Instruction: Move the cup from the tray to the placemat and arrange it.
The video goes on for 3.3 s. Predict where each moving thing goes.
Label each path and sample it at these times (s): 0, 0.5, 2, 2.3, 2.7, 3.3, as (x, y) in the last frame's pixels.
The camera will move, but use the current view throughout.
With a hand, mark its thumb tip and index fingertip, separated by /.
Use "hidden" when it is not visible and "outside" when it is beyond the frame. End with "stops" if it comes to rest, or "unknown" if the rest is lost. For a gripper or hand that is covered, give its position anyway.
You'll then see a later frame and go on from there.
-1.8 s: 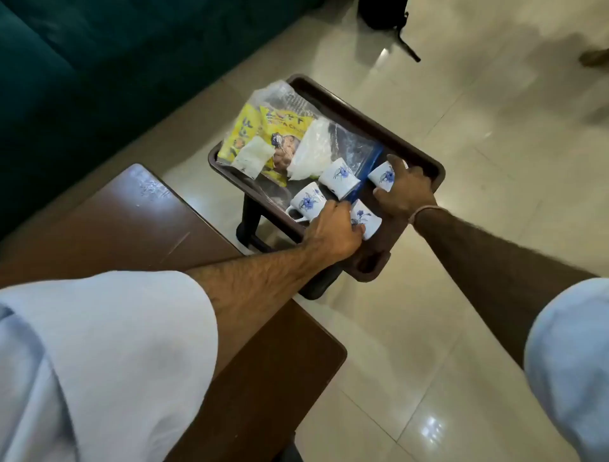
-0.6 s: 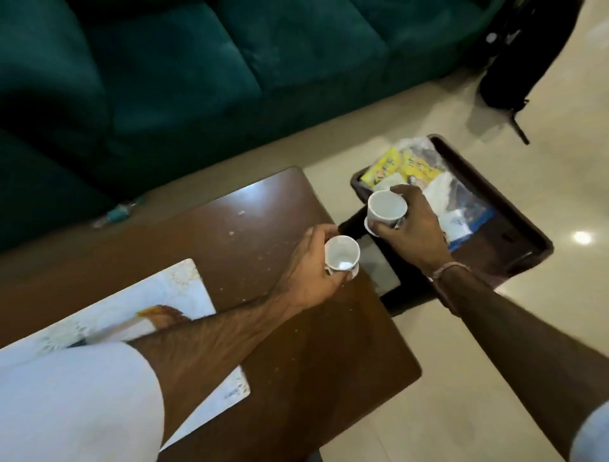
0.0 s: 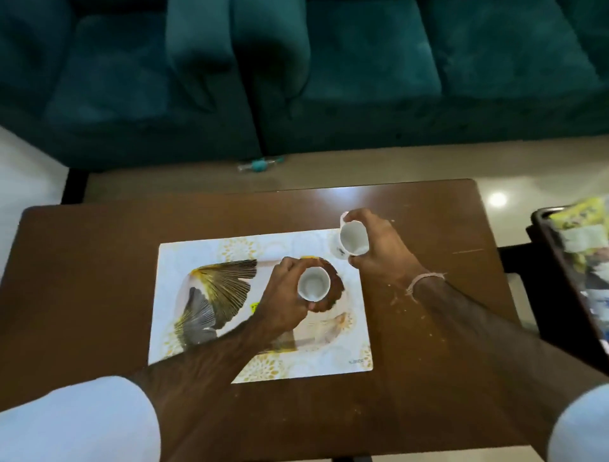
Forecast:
white cup with blue flowers: (313, 285) (249, 309) hidden hidden hidden hidden
white cup with blue flowers: (352, 238) (264, 273) (244, 279) stops
left hand: (318, 308)/(318, 265) (258, 328)/(246, 295) (477, 277)/(476, 262) (592, 300)/(583, 281) outside outside
right hand: (348, 261)/(346, 221) (271, 284)/(246, 259) (503, 250)/(509, 230) outside outside outside

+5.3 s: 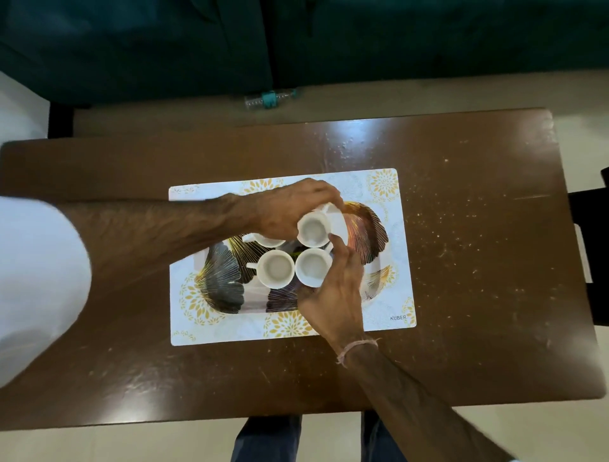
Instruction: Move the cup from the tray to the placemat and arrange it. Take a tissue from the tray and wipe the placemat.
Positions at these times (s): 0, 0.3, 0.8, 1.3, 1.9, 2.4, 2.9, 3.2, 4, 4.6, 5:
white cup with blue flowers: (275, 270) (276, 269) (268, 275) (265, 275) stops
white cup with blue flowers: (268, 239) (275, 229) (270, 236) (266, 235) hidden hidden hidden hidden hidden hidden hidden
white cup with blue flowers: (314, 229) (311, 228) (304, 231) stops
white cup with blue flowers: (313, 268) (311, 268) (304, 272) stops
left hand: (313, 233)/(334, 205) (275, 258)/(272, 234) (265, 261)/(267, 250) (267, 261)/(264, 250) (306, 233)/(304, 216) (505, 200)/(509, 182) outside outside outside outside outside
right hand: (301, 288)/(330, 237) (312, 262)/(311, 234) (309, 263)/(302, 249) (307, 268)/(303, 250) (315, 239)/(324, 215) (540, 200)/(539, 182) outside outside outside outside outside

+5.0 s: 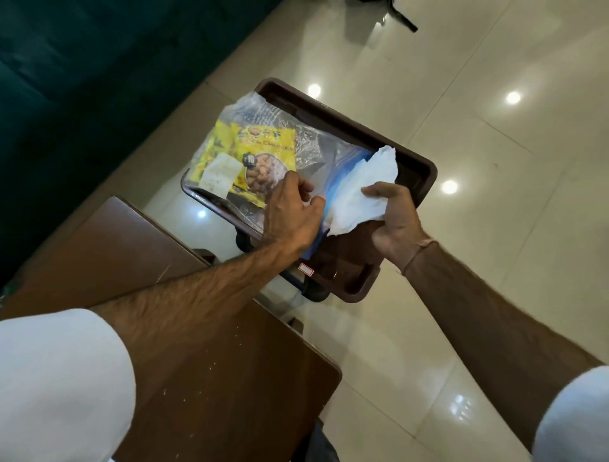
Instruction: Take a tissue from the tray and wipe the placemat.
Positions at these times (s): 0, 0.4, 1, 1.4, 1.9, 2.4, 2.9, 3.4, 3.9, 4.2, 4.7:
white tissue: (362, 192) (329, 204) (79, 359) outside outside outside outside outside outside outside outside
left hand: (319, 195)/(310, 189) (333, 216)/(328, 205) (71, 379)/(82, 330) outside outside outside outside outside outside outside (49, 447)/(35, 444)
right hand: (360, 193)/(355, 185) (337, 213)/(329, 199) (17, 373)/(90, 311) outside outside outside outside outside outside outside (42, 419)/(53, 379)

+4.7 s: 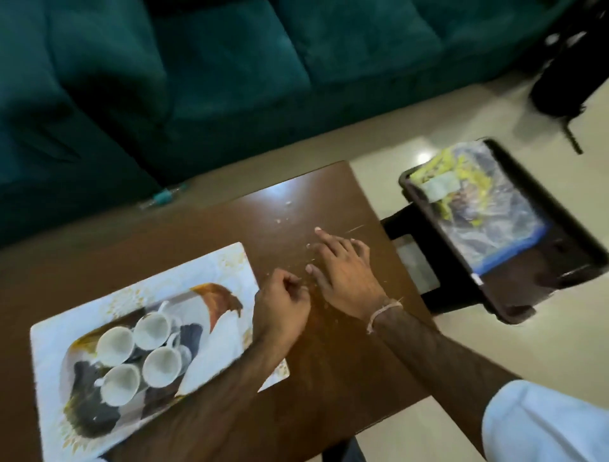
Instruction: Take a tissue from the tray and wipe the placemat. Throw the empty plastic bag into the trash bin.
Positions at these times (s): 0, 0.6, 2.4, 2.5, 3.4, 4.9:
clear zip bag with blue seal: (479, 205) (479, 205) (475, 210) (475, 210) (465, 214) outside
yellow Zoff snack packet: (470, 192) (470, 192) hidden (524, 223) outside outside
yellow Zoff snack packet: (436, 171) (436, 171) hidden (489, 216) (565, 265) outside
left hand: (306, 285)/(299, 278) (498, 235)/(488, 230) (465, 187)/(445, 179) (472, 198)/(450, 179) (457, 202)/(447, 172) outside
right hand: (310, 266)/(310, 249) (510, 230)/(509, 226) unknown

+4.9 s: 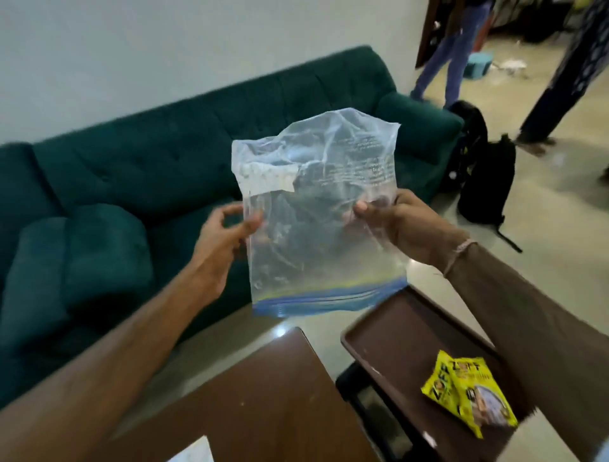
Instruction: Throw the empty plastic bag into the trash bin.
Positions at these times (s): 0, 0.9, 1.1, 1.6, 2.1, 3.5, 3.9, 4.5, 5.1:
clear zip bag with blue seal: (322, 214) hidden hidden hidden hidden outside outside outside hidden

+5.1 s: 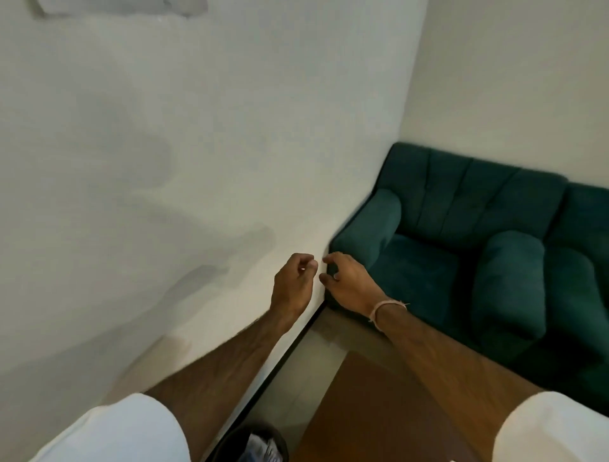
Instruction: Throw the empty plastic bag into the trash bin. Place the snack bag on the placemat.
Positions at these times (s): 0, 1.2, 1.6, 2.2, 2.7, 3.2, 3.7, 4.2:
left hand: (312, 263)/(313, 260) outside outside outside outside unknown

